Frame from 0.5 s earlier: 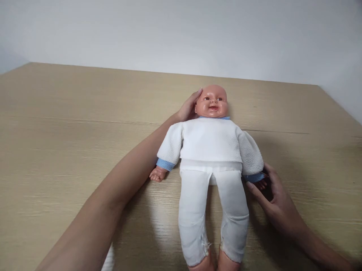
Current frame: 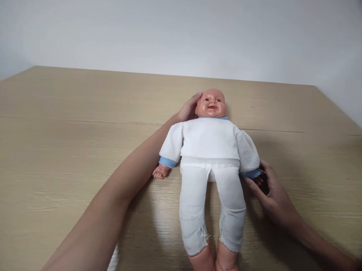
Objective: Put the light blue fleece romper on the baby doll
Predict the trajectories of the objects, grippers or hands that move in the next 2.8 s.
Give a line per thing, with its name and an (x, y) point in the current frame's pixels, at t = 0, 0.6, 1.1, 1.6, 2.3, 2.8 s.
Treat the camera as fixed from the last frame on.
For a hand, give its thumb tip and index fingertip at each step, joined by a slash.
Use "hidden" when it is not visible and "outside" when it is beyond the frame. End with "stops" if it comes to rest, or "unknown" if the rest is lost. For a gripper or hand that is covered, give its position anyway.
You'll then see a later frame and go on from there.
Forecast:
left hand: (202, 88)/(217, 100) (203, 90)/(218, 102) (195, 99)/(197, 98) (170, 127)/(172, 126) outside (221, 263)/(216, 241)
right hand: (246, 177)/(250, 161) (247, 175)/(250, 159) (246, 173)/(251, 154) (261, 238)/(271, 205) (259, 255)/(252, 244) (254, 254)/(249, 243)

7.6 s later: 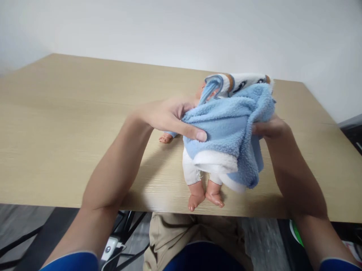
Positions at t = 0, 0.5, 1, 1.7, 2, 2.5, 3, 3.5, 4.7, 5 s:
light blue fleece romper: (232, 129) (228, 119) (219, 116) (241, 116) (230, 156) (209, 174) (208, 157) (203, 179) (202, 177) (199, 178)
left hand: (199, 112)/(184, 83) (212, 122)/(194, 116) (198, 131)/(199, 120) (242, 138)/(225, 124) (219, 158)/(212, 142) (196, 180)/(196, 167) (197, 160)/(197, 152) (191, 180)/(191, 163) (189, 179)/(189, 168) (187, 183)/(187, 178)
right hand: (239, 130)/(228, 114) (235, 160)/(223, 141) (227, 138)/(216, 124) (236, 125)/(233, 111) (224, 164)/(221, 150) (208, 178)/(212, 177) (207, 154)/(210, 155) (201, 184)/(205, 180) (196, 178)/(201, 177) (196, 180)/(198, 179)

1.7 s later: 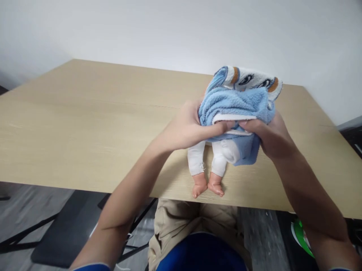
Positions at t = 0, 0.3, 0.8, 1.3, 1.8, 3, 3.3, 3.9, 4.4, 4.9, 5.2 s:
light blue fleece romper: (238, 113) (229, 146) (211, 166) (210, 152) (205, 169) (204, 169) (202, 170) (204, 171) (203, 163) (205, 150) (209, 153)
left hand: (238, 130)/(225, 119) (219, 147)/(214, 135) (199, 171)/(199, 160) (201, 154)/(200, 147) (195, 170)/(195, 156) (193, 170)/(192, 162) (191, 174)/(191, 170) (194, 175)/(193, 178) (191, 168)/(189, 159) (191, 151)/(190, 148) (193, 153)/(192, 144)
right hand: (234, 120)/(231, 109) (223, 152)/(222, 142) (209, 169)/(213, 169) (210, 149)/(212, 150) (204, 173)/(207, 170) (199, 169)/(203, 169) (199, 171)/(201, 170) (202, 173)/(206, 162) (210, 170)/(206, 157) (205, 163)/(205, 144) (214, 155)/(217, 145)

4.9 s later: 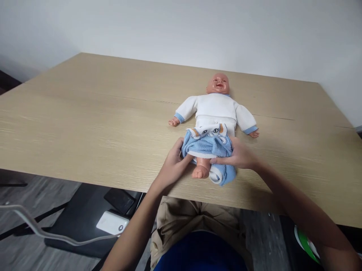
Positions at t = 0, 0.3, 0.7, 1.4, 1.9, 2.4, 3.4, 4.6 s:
light blue fleece romper: (210, 149) (214, 152) (219, 155) (220, 160) (218, 160) (221, 156) (227, 159) (227, 158)
left hand: (195, 149)/(194, 145) (198, 152)/(197, 142) (206, 148)/(201, 129) (229, 158)/(231, 151) (223, 163)/(224, 157) (222, 159)/(238, 151) (216, 169)/(229, 161) (220, 165)/(227, 160)
right hand: (209, 162)/(210, 143) (220, 155)/(222, 144) (229, 152)/(225, 139) (236, 148)/(231, 144) (244, 144)/(243, 149) (245, 142)/(232, 140) (245, 152)/(235, 154) (257, 182)/(227, 163)

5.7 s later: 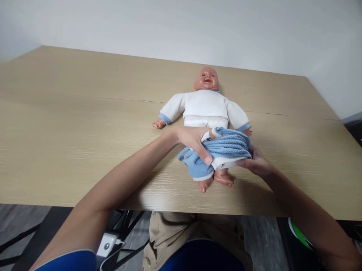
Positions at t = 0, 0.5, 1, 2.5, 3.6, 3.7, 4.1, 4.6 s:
light blue fleece romper: (218, 151) (216, 151) (219, 171) (217, 174) (216, 178) (215, 178) (214, 176) (214, 171)
left hand: (206, 173)/(223, 159) (220, 171)/(223, 160) (217, 170)/(217, 162) (210, 177)/(215, 164) (209, 185)/(214, 163) (207, 185)/(214, 163) (205, 188)/(214, 159) (207, 183)/(217, 158)
right hand: (231, 164)/(224, 148) (231, 147)/(229, 142) (221, 183)/(225, 173) (225, 181)/(222, 170) (222, 190)/(220, 172) (222, 190)/(220, 174) (215, 192)/(223, 183) (224, 180)/(235, 172)

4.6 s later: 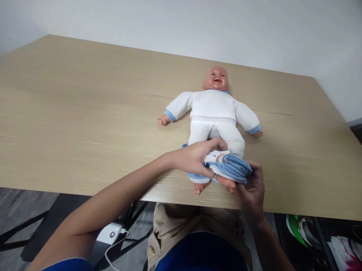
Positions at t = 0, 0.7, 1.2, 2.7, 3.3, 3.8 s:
light blue fleece romper: (221, 166) (221, 164) (216, 159) (213, 137) (213, 138) (210, 140)
left hand: (215, 177)/(225, 154) (216, 172)/(220, 162) (196, 153)/(194, 148) (199, 111)/(193, 116) (204, 111)/(197, 114) (202, 106)/(197, 115)
right hand: (230, 176)/(241, 168) (233, 177)/(235, 165) (235, 149)/(243, 144) (231, 115)/(231, 121) (227, 110)/(231, 116) (227, 110)/(222, 116)

